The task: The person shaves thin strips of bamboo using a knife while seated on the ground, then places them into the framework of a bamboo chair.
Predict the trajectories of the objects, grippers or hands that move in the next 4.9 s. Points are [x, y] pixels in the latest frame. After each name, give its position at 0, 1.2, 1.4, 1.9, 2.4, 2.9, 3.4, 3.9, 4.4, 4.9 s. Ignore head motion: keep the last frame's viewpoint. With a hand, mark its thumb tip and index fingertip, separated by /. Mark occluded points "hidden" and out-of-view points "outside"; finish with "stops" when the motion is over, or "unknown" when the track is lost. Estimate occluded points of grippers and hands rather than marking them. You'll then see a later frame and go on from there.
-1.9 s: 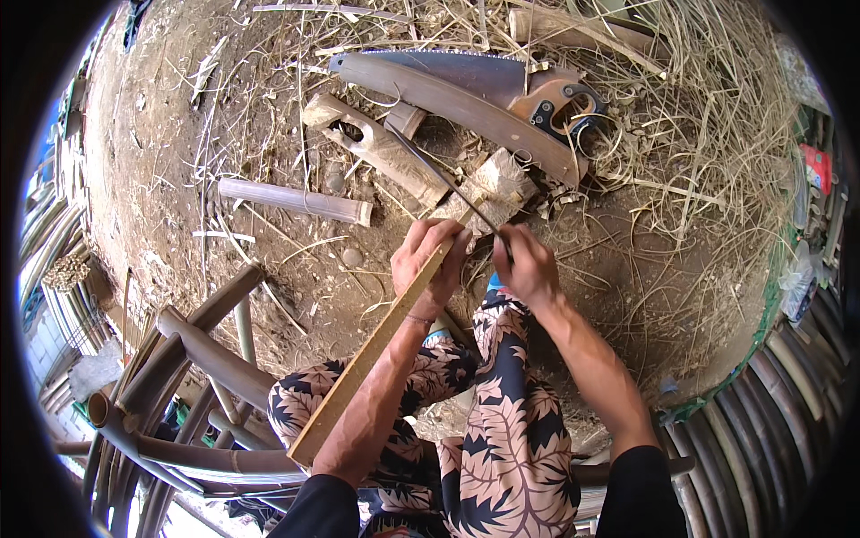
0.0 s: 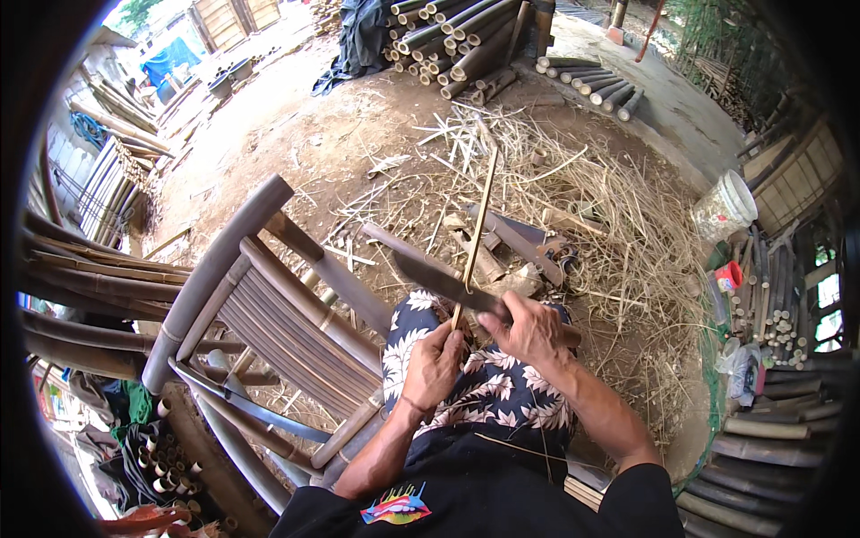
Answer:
broad knife with wooden handle: [470, 295] [557, 217] [489, 312] [590, 203] [518, 271] [529, 257] [564, 239] [490, 313] [579, 219] [533, 262]
thin bamboo slat: [470, 262] [484, 291] [489, 283] [489, 341] [497, 311] [385, 268] [501, 336] [477, 300] [457, 331] [496, 329]
left hand: [461, 337]/[467, 337] [459, 350]/[481, 339] [466, 312]/[484, 297] [451, 391]/[474, 373] [482, 350]/[494, 335] [450, 310]/[450, 297] [473, 370]/[489, 369] [467, 348]/[471, 338] [436, 389]/[452, 389] [476, 380]/[489, 376]
right hand: [489, 307]/[513, 303] [571, 250]/[573, 264] [498, 330]/[522, 319] [601, 228]/[602, 245] [522, 289]/[541, 293] [522, 281]/[520, 303] [543, 259]/[547, 273] [491, 329]/[520, 315] [591, 240]/[598, 264] [540, 287]/[558, 289]

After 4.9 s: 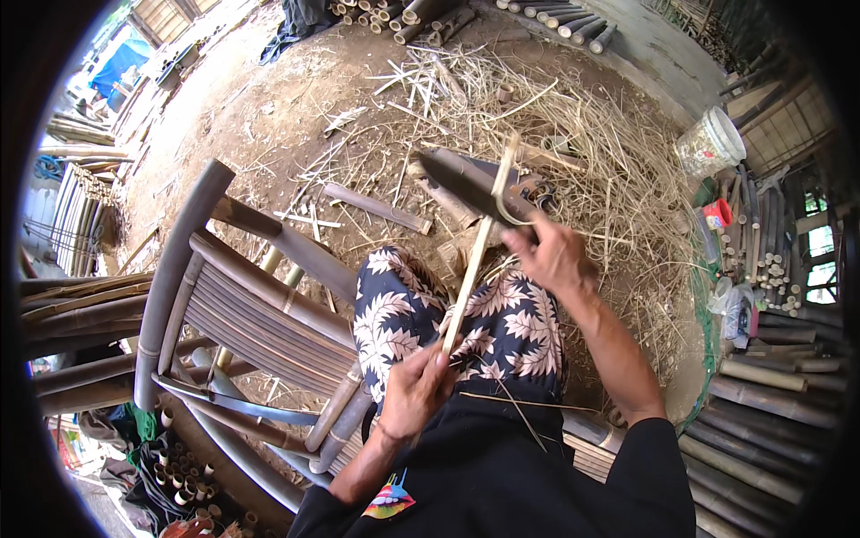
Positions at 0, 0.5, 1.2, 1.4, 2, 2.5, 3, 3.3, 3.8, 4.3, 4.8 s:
broad knife with wooden handle: [500, 211] [466, 263] [480, 253] [581, 164] [488, 246] [561, 183] [557, 238] [553, 229] [510, 229] [511, 227] [520, 246]
thin bamboo slat: [464, 293] [434, 248] [457, 286] [452, 310] [444, 287] [331, 297] [225, 419] [224, 415] [222, 389] [243, 393] [244, 389]
left hand: [446, 355]/[462, 346] [425, 291]/[439, 288] [432, 362]/[444, 345] [430, 369]/[443, 356] [441, 332]/[442, 313] [334, 388]/[338, 378] [225, 414]/[211, 414] [238, 405]/[225, 405] [240, 372]/[228, 369] [208, 371]/[182, 371] [212, 365]/[187, 361]
right hand: [510, 240]/[533, 239] [477, 286]/[504, 281] [512, 233]/[527, 241] [580, 169]/[580, 200] [488, 266]/[521, 256] [568, 192]/[574, 217] [554, 228]/[562, 255] [550, 221]/[559, 248] [512, 223]/[523, 250] [511, 225]/[522, 253] [526, 246]/[533, 274]

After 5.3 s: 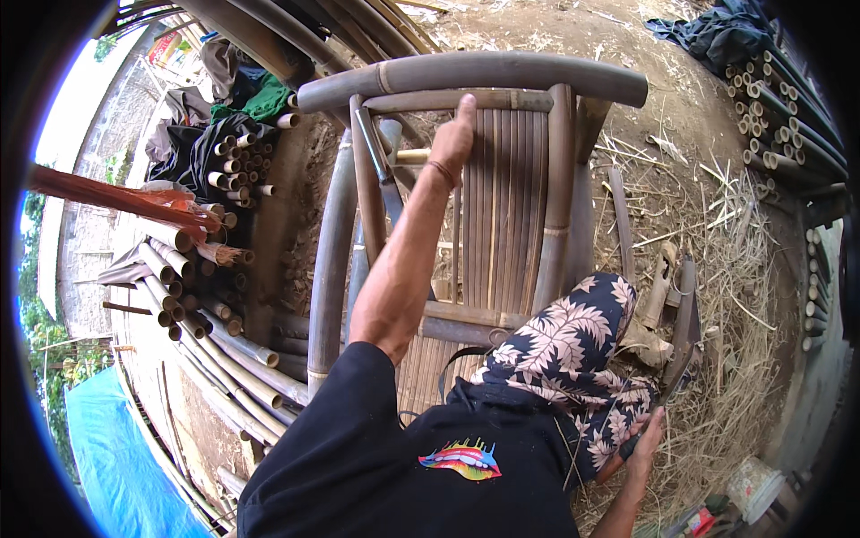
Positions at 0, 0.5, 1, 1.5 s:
broad knife with wooden handle: [660, 405] [658, 420] [666, 424] [655, 412]
left hand: [464, 99]/[456, 123] [461, 285]/[459, 276] [455, 271]/[456, 271] [464, 265]/[466, 273]
right hand: [665, 409]/[642, 421] [664, 427]/[640, 435] [671, 425]/[648, 431] [644, 412]/[637, 409]

